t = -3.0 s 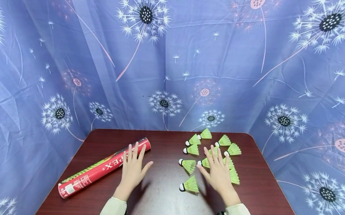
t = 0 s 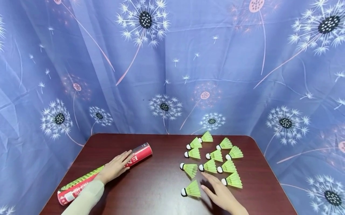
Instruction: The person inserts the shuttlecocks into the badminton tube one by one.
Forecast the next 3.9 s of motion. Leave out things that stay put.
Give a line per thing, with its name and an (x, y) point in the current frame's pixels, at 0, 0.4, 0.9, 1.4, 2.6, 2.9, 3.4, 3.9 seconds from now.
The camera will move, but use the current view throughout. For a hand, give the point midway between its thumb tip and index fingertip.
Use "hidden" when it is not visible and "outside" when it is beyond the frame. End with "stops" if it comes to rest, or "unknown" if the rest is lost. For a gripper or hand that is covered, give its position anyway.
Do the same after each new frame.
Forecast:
red badminton tube: (106, 174) (106, 174) (107, 174) (108, 176) (109, 178) (110, 178) (113, 179) (118, 179)
yellow-green shuttlecock: (191, 190) (191, 190) (191, 190) (191, 188) (192, 182) (193, 176) (194, 165) (193, 157)
left hand: (133, 162) (133, 163) (134, 164) (135, 166) (137, 168) (137, 169) (141, 169) (145, 171)
right hand: (203, 180) (199, 185) (198, 189) (199, 189) (202, 184) (204, 178) (205, 169) (203, 162)

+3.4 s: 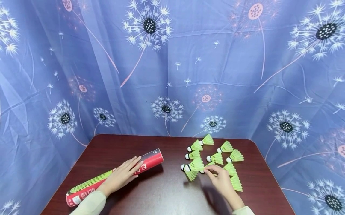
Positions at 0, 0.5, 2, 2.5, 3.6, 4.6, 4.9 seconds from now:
red badminton tube: (115, 177) (120, 178) (128, 175) (130, 175) (130, 176) stops
yellow-green shuttlecock: (195, 166) (193, 159) (177, 154) (175, 156) (174, 157) hidden hidden
left hand: (143, 169) (146, 171) (152, 170) (155, 171) (155, 173) stops
right hand: (205, 171) (204, 164) (185, 159) (182, 161) (179, 164) (190, 160) (195, 162)

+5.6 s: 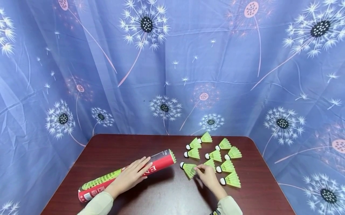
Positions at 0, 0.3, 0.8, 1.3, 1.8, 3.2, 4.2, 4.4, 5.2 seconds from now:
yellow-green shuttlecock: (189, 169) (187, 169) (185, 168) (186, 162) (185, 156) (178, 156) (177, 157) (177, 157) hidden
right hand: (196, 168) (192, 170) (192, 169) (194, 163) (194, 158) (185, 160) (180, 164) (180, 164) (192, 161)

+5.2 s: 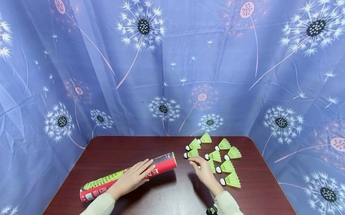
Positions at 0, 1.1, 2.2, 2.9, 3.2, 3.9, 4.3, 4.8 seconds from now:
yellow-green shuttlecock: (211, 167) (208, 167) (204, 166) (195, 158) (191, 157) (183, 159) (181, 160) (179, 161)
right hand: (191, 161) (216, 165) (212, 166) (205, 161) (200, 160) (192, 162) (189, 163) (186, 165)

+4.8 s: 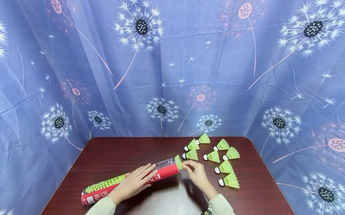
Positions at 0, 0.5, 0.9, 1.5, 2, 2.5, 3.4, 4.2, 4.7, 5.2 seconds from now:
yellow-green shuttlecock: (230, 181) (230, 181) (230, 181) (230, 181) (230, 181) (230, 181) (228, 182) (229, 178) (224, 169) (214, 160)
right hand: (184, 166) (182, 169) (180, 170) (187, 166) (213, 160) (236, 165) (238, 183) (241, 181) (236, 174) (225, 165)

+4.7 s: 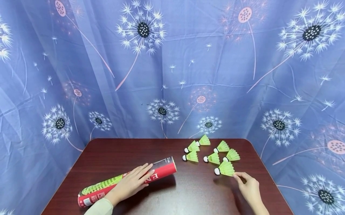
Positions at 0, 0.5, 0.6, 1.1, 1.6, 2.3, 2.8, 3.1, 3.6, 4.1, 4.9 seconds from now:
yellow-green shuttlecock: (225, 170) (215, 161) (212, 160) (199, 160) (189, 160) (181, 164) (179, 165) (179, 165) (178, 165) (178, 165) hidden
right hand: (236, 175) (225, 167) (222, 166) (209, 165) (198, 164) (186, 168) (184, 170) (185, 170) (183, 171) (182, 172) (182, 174)

